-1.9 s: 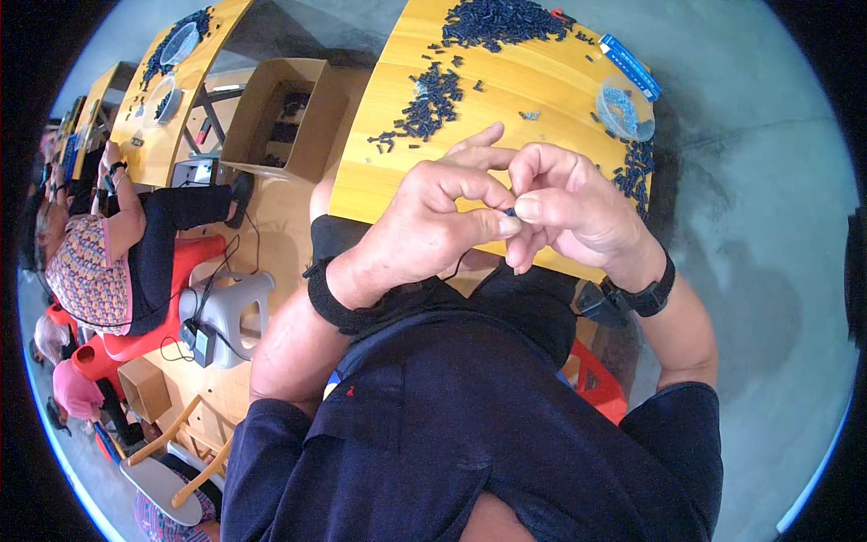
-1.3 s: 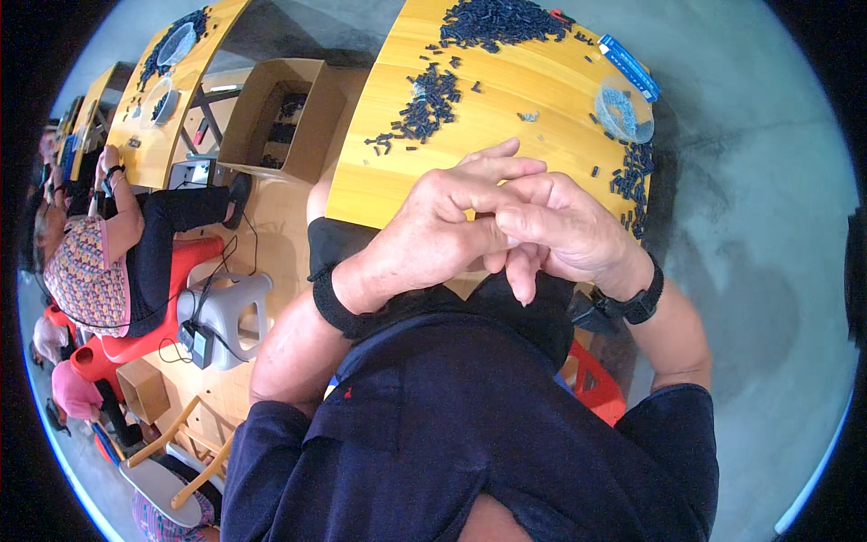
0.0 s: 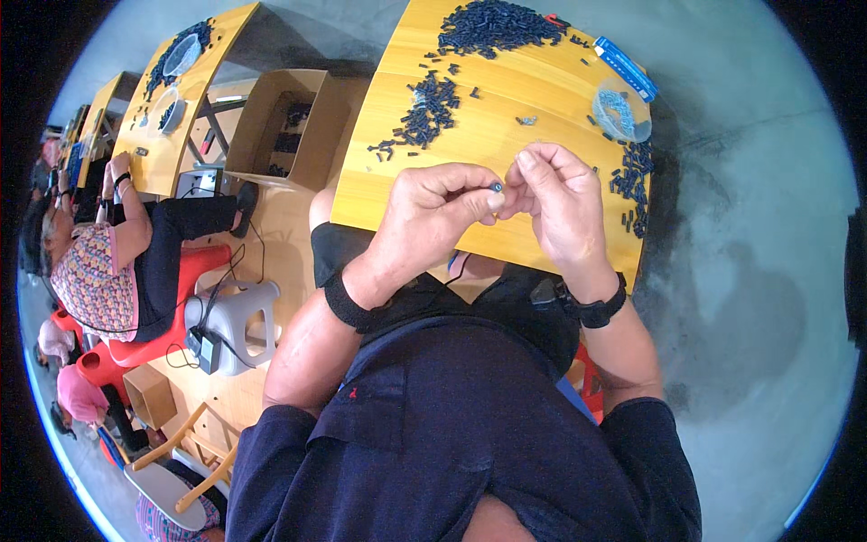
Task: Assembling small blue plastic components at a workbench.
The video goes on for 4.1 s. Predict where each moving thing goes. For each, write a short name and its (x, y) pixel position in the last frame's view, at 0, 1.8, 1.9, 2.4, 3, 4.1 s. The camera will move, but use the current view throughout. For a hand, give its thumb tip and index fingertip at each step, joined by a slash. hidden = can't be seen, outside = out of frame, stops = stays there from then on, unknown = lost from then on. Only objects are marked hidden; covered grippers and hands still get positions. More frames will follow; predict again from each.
small dark blue plastic housing: (496, 187) (484, 220) (484, 218) (482, 215) (485, 215) (489, 220)
left hand: (495, 195)/(498, 185) (483, 233)/(487, 233) (480, 230)/(485, 229) (478, 225)/(483, 223) (480, 224)/(487, 219) (486, 230)/(490, 228)
right hand: (529, 154)/(517, 159) (505, 220)/(497, 216) (507, 213)/(499, 209) (525, 172)/(518, 181) (528, 195)/(518, 192) (523, 217)/(508, 211)

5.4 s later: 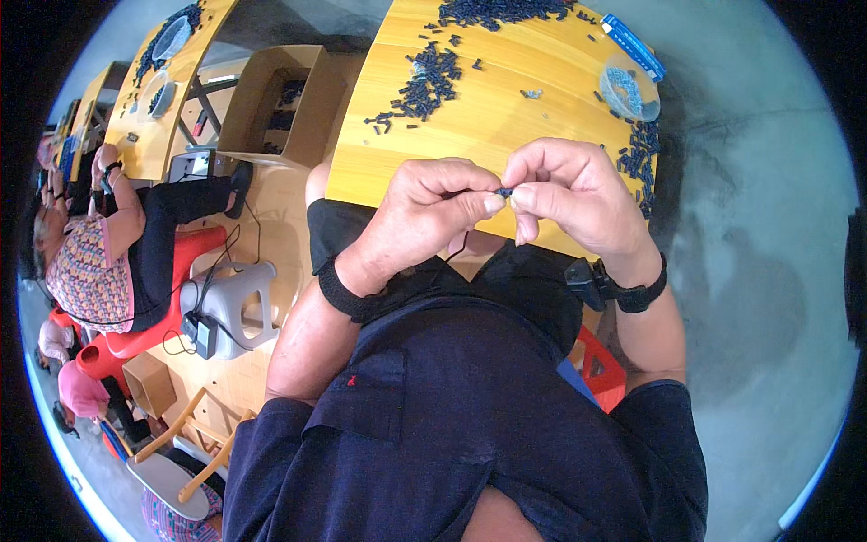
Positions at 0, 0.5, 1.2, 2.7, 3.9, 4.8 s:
small dark blue plastic housing: (499, 192) (503, 200) (495, 181) (496, 172) (476, 172) (484, 162)
tiny dark plastic insert: (508, 192) (510, 193) hidden (502, 166) (482, 168) (491, 158)
left hand: (497, 203)/(498, 206) (504, 212)/(508, 205) (501, 190)/(506, 198) (503, 189)/(505, 175) (483, 187)/(488, 175) (492, 174)/(496, 162)
right hand: (522, 189)/(507, 190) (521, 184)/(506, 192) (513, 171)/(498, 179) (521, 153)/(505, 157) (502, 156)/(489, 159) (509, 147)/(489, 158)

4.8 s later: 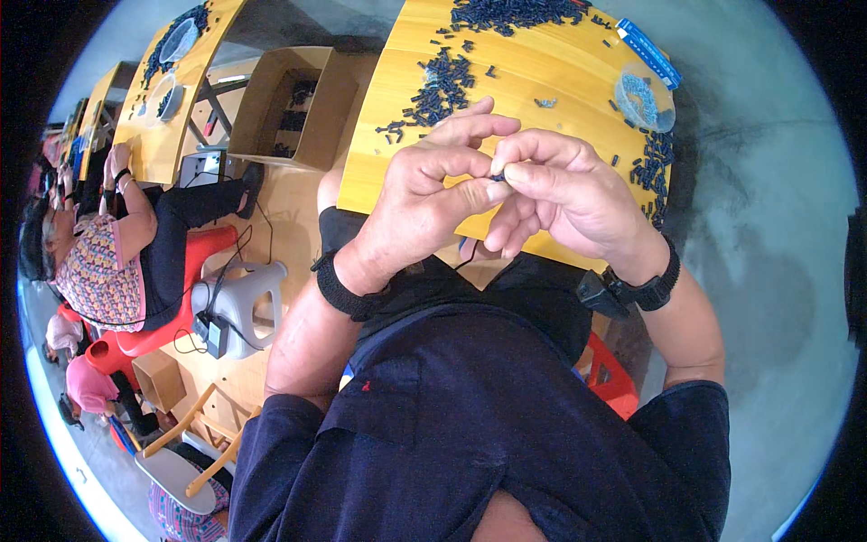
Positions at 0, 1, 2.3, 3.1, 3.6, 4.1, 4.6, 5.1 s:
left hand: (503, 190)/(507, 178) (501, 180)/(502, 170) (504, 191)/(502, 179) (507, 198)/(504, 191) (508, 189)/(507, 180) (506, 194)/(504, 189) (513, 194)/(512, 194) (516, 204)/(511, 205)
right hand: (519, 164)/(500, 175) (516, 151)/(501, 160) (524, 157)/(515, 171) (511, 167)/(513, 185) (516, 157)/(505, 174) (514, 149)/(504, 169) (513, 157)/(503, 210) (505, 164)/(523, 235)

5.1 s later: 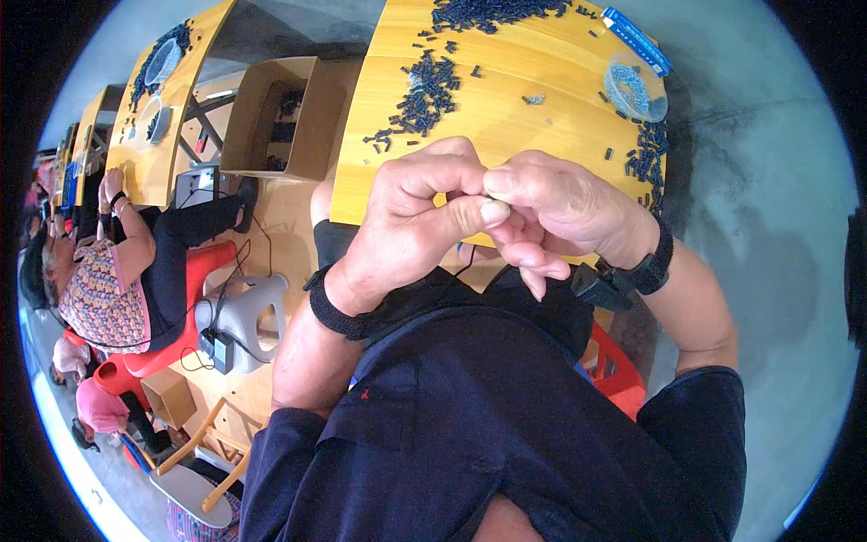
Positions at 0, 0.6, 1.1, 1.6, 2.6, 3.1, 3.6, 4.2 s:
small dark blue plastic housing: (494, 193) (495, 196) (483, 203) (476, 216) (472, 215) (468, 209) (460, 227) (465, 233)
left hand: (502, 210)/(498, 212) (498, 211)/(496, 214) (490, 212)/(481, 218) (476, 226)/(461, 233) (468, 228)/(473, 221) (470, 224)/(471, 207) (462, 246)/(466, 223) (467, 256)/(471, 231)
right hand: (488, 171)/(512, 242) (491, 164)/(506, 228) (474, 176)/(491, 232) (471, 188)/(481, 240) (482, 179)/(469, 248) (479, 184)/(462, 225) (483, 188)/(465, 239) (488, 198)/(468, 247)

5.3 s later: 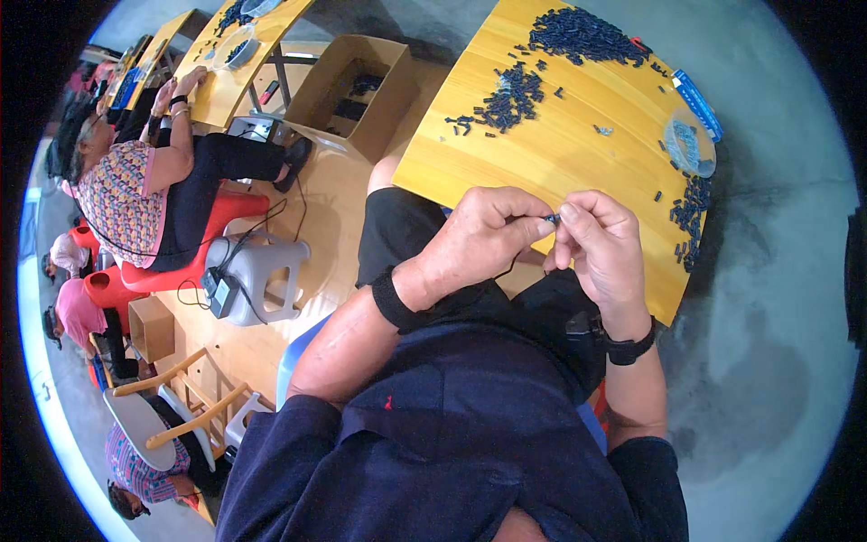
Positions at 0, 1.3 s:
right hand: (568, 206)/(560, 209) (582, 203)/(555, 251)

